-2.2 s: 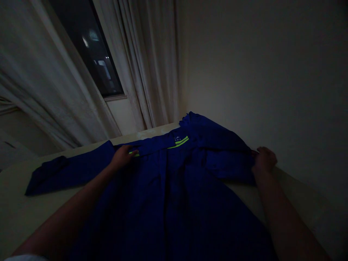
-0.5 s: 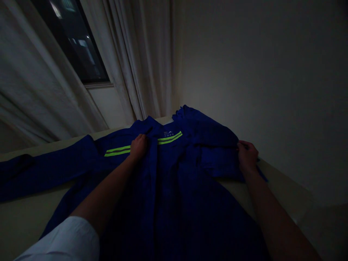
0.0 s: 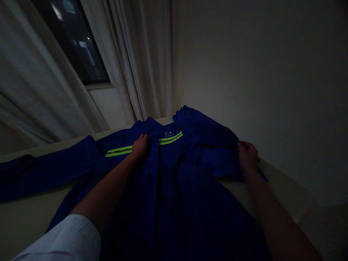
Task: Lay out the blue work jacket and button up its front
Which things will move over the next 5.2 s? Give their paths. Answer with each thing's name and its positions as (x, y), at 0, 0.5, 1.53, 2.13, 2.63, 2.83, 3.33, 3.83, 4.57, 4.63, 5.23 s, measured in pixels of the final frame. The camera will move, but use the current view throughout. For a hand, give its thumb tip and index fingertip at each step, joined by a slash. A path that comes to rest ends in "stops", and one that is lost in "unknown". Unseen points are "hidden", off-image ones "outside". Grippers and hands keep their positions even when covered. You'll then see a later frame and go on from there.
blue work jacket with yellow-green stripes: (157, 185) (159, 184) (155, 185) (154, 188) (159, 197) (161, 209) (156, 207) (157, 214) (151, 213) (152, 211) (153, 207)
left hand: (147, 140)/(148, 140) (147, 139)/(148, 141) (145, 142)/(149, 141) (149, 142)/(150, 140) (149, 144)/(153, 143) (160, 163)/(157, 154) (157, 166)/(156, 154) (157, 172)/(159, 160) outside outside outside
right hand: (237, 143)/(238, 141) (168, 142)/(168, 140) (148, 140)/(149, 140) (157, 251)/(164, 249) outside outside outside outside outside outside outside

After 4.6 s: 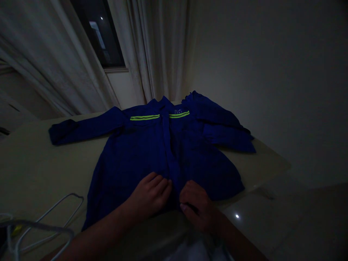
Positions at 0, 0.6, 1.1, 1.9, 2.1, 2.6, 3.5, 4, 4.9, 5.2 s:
left hand: (170, 190)/(173, 187) (172, 202)/(176, 202) (173, 206)/(178, 204) (175, 204)/(176, 207) (173, 202)/(174, 205) (175, 201)/(174, 202) (171, 201)/(174, 202) (172, 201)/(172, 206) (169, 209)/(172, 212) (172, 209)/(176, 209)
right hand: (183, 204)/(183, 209) (184, 204)/(182, 207) (183, 202)/(182, 206) (185, 205)/(184, 207) (183, 207)/(182, 205) (181, 203)/(181, 200) (178, 204)/(178, 204) (179, 204)/(178, 203) (177, 206)/(177, 208) (177, 204)/(179, 209)

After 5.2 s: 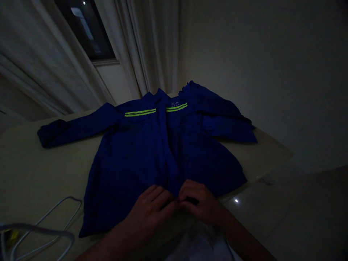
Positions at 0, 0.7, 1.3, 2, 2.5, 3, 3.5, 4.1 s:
blue work jacket with yellow-green stripes: (165, 146) (165, 146) (165, 148) (160, 150) (162, 156) (162, 154) (164, 156) (168, 157)
left hand: (173, 206)/(177, 207) (173, 198)/(173, 200) (174, 213)/(178, 211) (166, 214)/(173, 209) (177, 220)/(180, 220) unknown
right hand: (178, 201)/(180, 206) (179, 199)/(178, 200) (178, 201)/(177, 201) (170, 195)/(171, 191) (167, 145)/(167, 143) (158, 125)/(157, 124) (162, 126)/(163, 124) (162, 126)/(163, 126)

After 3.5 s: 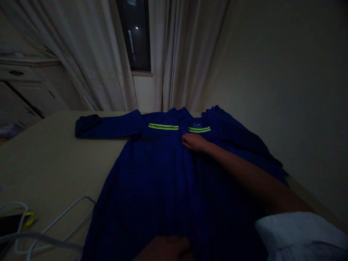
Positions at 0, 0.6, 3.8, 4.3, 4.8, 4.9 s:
blue work jacket with yellow-green stripes: (181, 178) (184, 179) (176, 171) stops
left hand: outside/(190, 259) (193, 188)/(189, 166) (152, 128)/(148, 128) unknown
right hand: (183, 144)/(183, 142) (183, 145)/(183, 144) (194, 124)/(200, 120) (215, 127)/(215, 124) unknown

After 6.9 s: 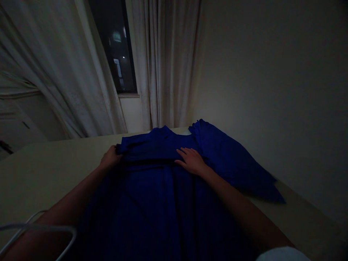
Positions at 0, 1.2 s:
left hand: (126, 155)/(121, 148) (148, 131)/(147, 132)

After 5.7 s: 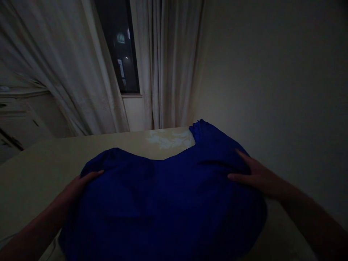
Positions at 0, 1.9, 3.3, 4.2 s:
blue work jacket with yellow-green stripes: (163, 203) hidden (121, 139) (158, 165)
folded blue work trousers: (217, 144) hidden (78, 147) (78, 147)
right hand: (229, 173)/(223, 147) (137, 195)/(136, 171) (202, 168)/(200, 164) (200, 165)/(203, 155)

